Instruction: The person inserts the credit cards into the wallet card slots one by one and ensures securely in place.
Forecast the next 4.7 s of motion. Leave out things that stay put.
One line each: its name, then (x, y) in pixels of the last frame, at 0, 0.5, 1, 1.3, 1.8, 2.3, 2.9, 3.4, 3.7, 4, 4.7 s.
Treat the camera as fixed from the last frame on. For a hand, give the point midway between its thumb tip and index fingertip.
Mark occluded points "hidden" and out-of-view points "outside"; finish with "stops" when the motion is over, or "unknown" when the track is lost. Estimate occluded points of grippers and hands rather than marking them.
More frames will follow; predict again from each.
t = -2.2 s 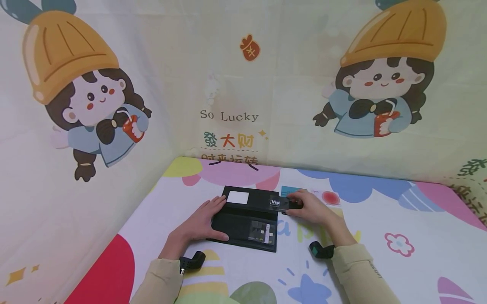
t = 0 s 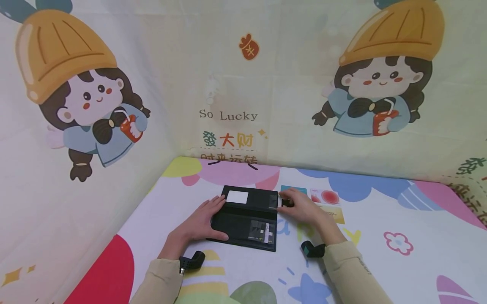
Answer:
right hand: (279, 203) (293, 204) (315, 208) (325, 210) (330, 213) (332, 215) (337, 216) stops

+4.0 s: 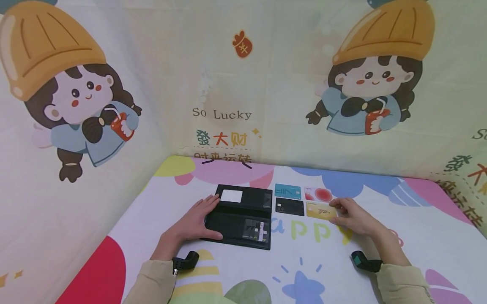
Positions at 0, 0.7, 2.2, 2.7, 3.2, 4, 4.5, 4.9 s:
gold credit card: (321, 211) (322, 210) (322, 211) (322, 208) (316, 205) (298, 199) (290, 198) (283, 197)
right hand: (331, 216) (331, 214) (332, 214) (331, 211) (324, 209) (306, 201) (297, 201) (291, 200)

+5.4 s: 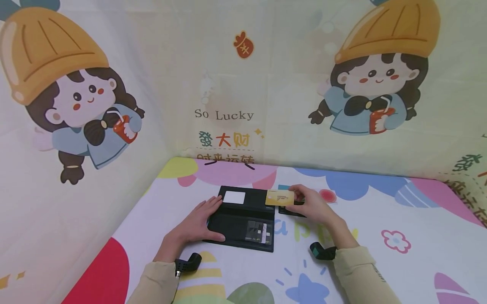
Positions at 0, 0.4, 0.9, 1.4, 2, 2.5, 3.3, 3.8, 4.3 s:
gold credit card: (280, 198) (278, 198) (276, 201) (275, 201) (275, 202) (274, 202) (271, 202) stops
right hand: (288, 200) (286, 201) (284, 203) (283, 203) (287, 204) (285, 204) (278, 206) (275, 205) (272, 205)

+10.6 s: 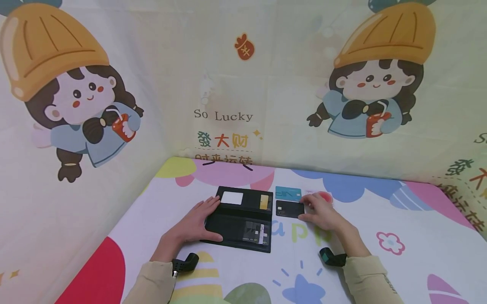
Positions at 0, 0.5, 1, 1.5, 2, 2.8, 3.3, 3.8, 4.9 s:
black chip card: (290, 209) (290, 209) (291, 210) (291, 211) (290, 211) (290, 207) (290, 203) (283, 198) (275, 196)
right hand: (300, 213) (300, 212) (299, 211) (300, 212) (300, 213) (300, 211) (299, 208) (294, 204) (286, 201)

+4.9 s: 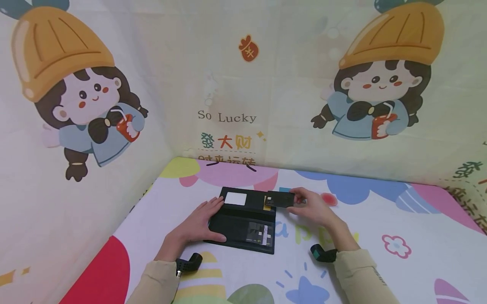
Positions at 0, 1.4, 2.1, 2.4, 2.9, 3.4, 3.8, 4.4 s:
black chip card: (280, 199) (273, 203) (271, 204) (271, 204) (269, 202) (268, 203) stops
right hand: (290, 203) (281, 206) (282, 208) (282, 207) (278, 205) (273, 204) (270, 204) (268, 203)

